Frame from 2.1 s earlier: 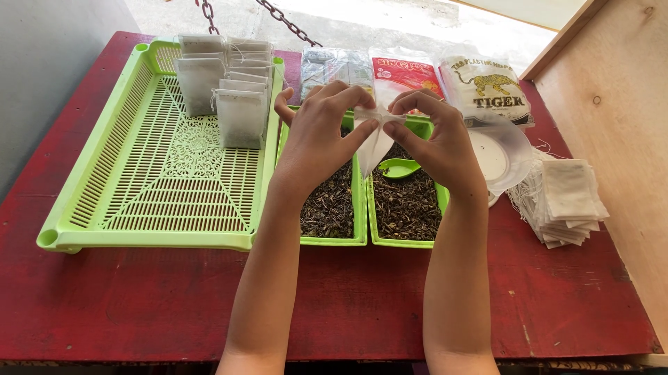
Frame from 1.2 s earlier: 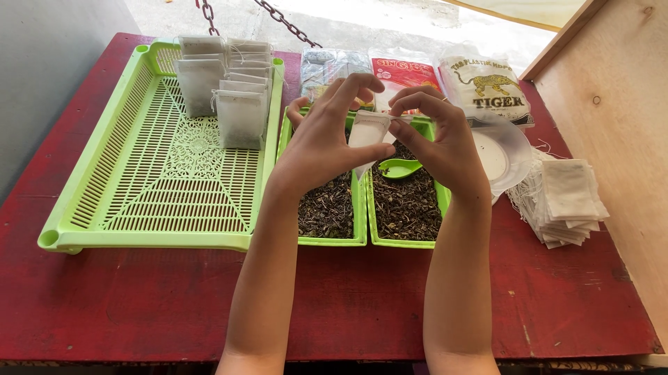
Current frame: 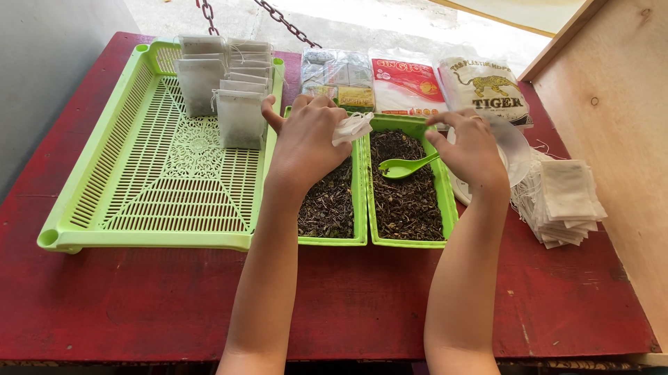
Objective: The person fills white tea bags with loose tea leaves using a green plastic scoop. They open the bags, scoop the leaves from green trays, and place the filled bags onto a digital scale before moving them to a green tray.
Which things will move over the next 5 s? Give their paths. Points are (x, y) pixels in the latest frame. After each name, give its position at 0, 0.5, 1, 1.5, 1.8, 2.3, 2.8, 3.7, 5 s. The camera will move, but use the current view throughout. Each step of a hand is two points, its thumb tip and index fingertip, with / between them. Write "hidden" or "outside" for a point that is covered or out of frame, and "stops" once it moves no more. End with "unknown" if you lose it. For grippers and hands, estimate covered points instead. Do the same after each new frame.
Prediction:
white drawstring tea bag: (352, 129) (355, 132) (355, 132) (355, 131) (355, 131) (355, 132) (355, 132) (354, 145) (358, 143)
green plastic scoop: (410, 166) (413, 166) (412, 167) (404, 153) (404, 151) (403, 155) (412, 157) (431, 131) (412, 115)
left hand: (344, 144)/(344, 128) (348, 148)/(349, 129) (348, 148)/(349, 128) (349, 147)/(348, 129) (349, 146)/(348, 128) (349, 146)/(350, 129) (349, 147)/(350, 129) (353, 169)/(343, 150) (367, 165)/(350, 139)
right hand: (425, 134)/(424, 124) (444, 146)/(443, 144) (444, 148)/(442, 148) (414, 133)/(411, 129) (415, 131)/(412, 130) (410, 134)/(405, 135) (431, 126)/(426, 133) (491, 98)/(467, 108) (449, 95)/(431, 105)

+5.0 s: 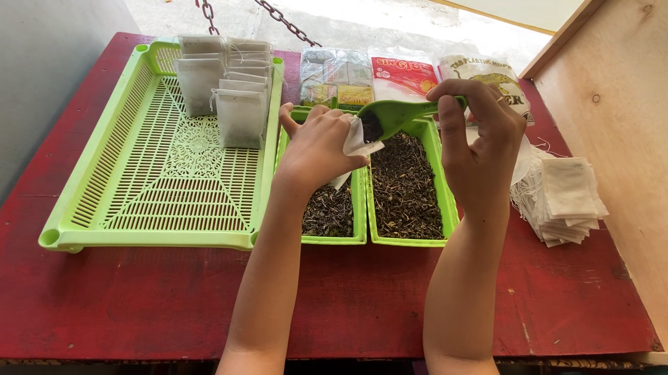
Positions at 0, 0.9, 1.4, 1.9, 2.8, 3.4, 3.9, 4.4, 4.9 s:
white drawstring tea bag: (357, 142) (347, 128) (348, 126) (350, 124) (372, 119) (377, 111) (381, 99) (378, 100) (386, 93)
green plastic scoop: (406, 111) (412, 92) (420, 163) (408, 169) stops
left hand: (367, 164)/(350, 138) (362, 143)/(338, 136) (355, 142)/(334, 108) (360, 142)/(342, 107) (367, 157)/(347, 117) (367, 141)/(359, 132) (366, 142)/(362, 140) (372, 141)/(357, 134) (361, 137)/(358, 136)
right hand: (447, 92)/(428, 102) (480, 84)/(462, 85) (445, 142)/(437, 141) (432, 128)/(429, 122) (398, 104)/(400, 104) (367, 146)/(377, 136) (374, 143)/(382, 134) (372, 145)/(379, 141) (389, 141)/(396, 134)

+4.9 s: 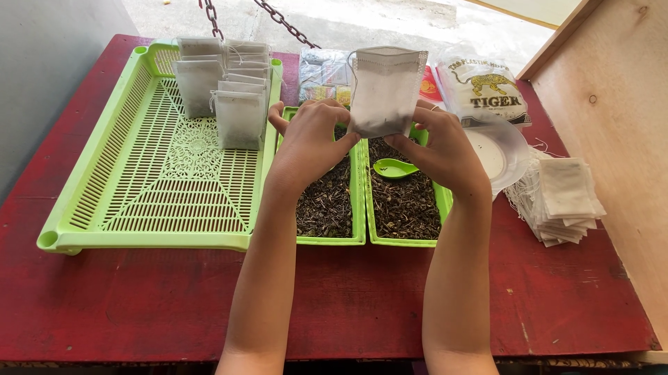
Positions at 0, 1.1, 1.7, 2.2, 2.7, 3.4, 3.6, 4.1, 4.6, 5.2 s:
white drawstring tea bag: (384, 94) (378, 99) (386, 107) (390, 98) (386, 108) (378, 146) (379, 145) (379, 147) (386, 148) (374, 138)
left hand: (359, 137)/(356, 136) (356, 141)/(355, 135) (377, 149)/(364, 129) (364, 137)/(361, 135) (377, 150)/(368, 138) (372, 134)/(371, 127) (374, 132)/(374, 126) (376, 132)/(372, 122) (385, 139)/(367, 121) (366, 119)/(367, 115)
right hand: (387, 141)/(394, 135) (381, 143)/(389, 138) (379, 137)/(388, 134) (381, 139)/(384, 133) (379, 147)/(382, 135) (392, 125)/(396, 121) (388, 127)/(398, 124) (387, 130)/(395, 126) (380, 128)/(401, 129) (382, 126)/(389, 116)

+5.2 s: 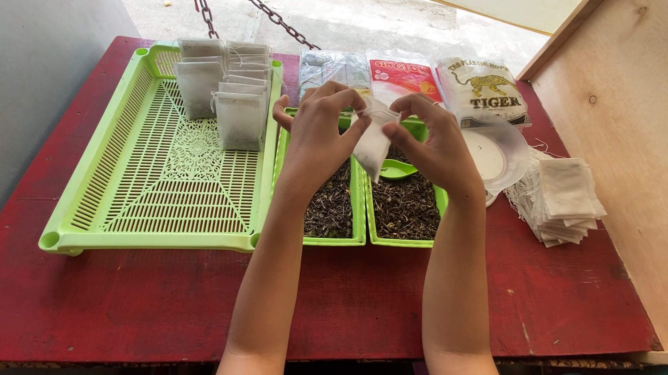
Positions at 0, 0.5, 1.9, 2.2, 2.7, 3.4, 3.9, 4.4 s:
white drawstring tea bag: (374, 139) (368, 133) (368, 131) (364, 127) stops
green plastic scoop: (407, 170) (407, 170) (407, 170) (407, 170) (410, 169) (407, 149) (409, 151) (415, 157)
left hand: (366, 120)/(367, 115) (362, 118)/(363, 110) (362, 157)/(357, 143) (344, 149)/(348, 138) (342, 149)/(350, 130) (342, 149)/(351, 126) (348, 146)/(352, 131) (350, 147)/(352, 127)
right hand: (382, 126)/(389, 116) (376, 137)/(379, 107) (392, 130)/(406, 122) (424, 118)/(428, 113) (440, 160)/(443, 158) (419, 132)/(416, 129) (422, 137)/(422, 136) (440, 127)/(437, 132)

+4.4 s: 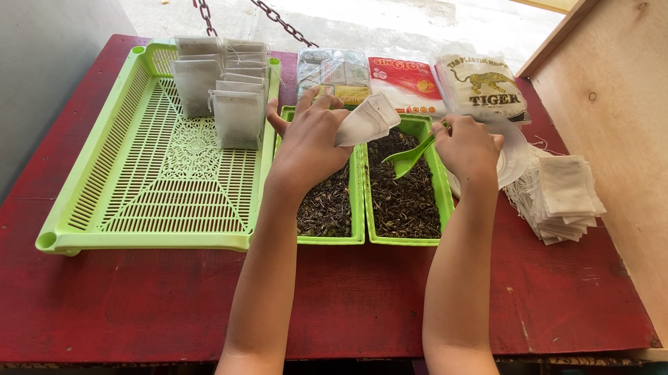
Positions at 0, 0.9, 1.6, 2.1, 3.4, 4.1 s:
white drawstring tea bag: (365, 122) (358, 147) (358, 129) (357, 121) (377, 107) (391, 90)
green plastic scoop: (413, 155) (424, 126) (416, 99) (426, 134) (408, 164) (408, 164)
left hand: (348, 146)/(350, 125) (334, 161)/(336, 156) (361, 152)/(344, 156) (349, 149)/(340, 132) (386, 159)/(356, 110) (374, 130)/(365, 117)
right hand: (439, 125)/(436, 130) (471, 97)/(456, 109) (467, 89)/(454, 92) (461, 100)/(453, 109) (402, 99)/(407, 95) (378, 143)/(387, 127)

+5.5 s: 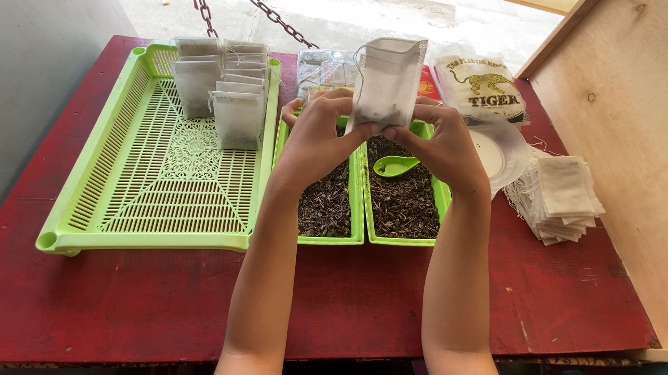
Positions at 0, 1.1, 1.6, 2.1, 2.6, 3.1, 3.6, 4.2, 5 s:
white drawstring tea bag: (387, 86) (392, 95) (393, 105) (398, 108) (400, 101) (395, 98) (388, 111) (371, 121) (355, 112)
left hand: (378, 127)/(376, 119) (371, 133)/(374, 125) (379, 119)/(375, 120) (377, 124)/(375, 123) (377, 118)/(373, 122) (374, 114)/(366, 115) (374, 115)/(367, 115) (348, 111)/(348, 109) (331, 107)/(330, 106)
right hand: (379, 133)/(383, 121) (386, 122)/(388, 110) (382, 129)/(386, 125) (380, 125)/(385, 119) (380, 120)/(385, 115) (389, 118)/(392, 113) (386, 124)/(387, 120) (395, 117)/(397, 119) (379, 108)/(385, 107)

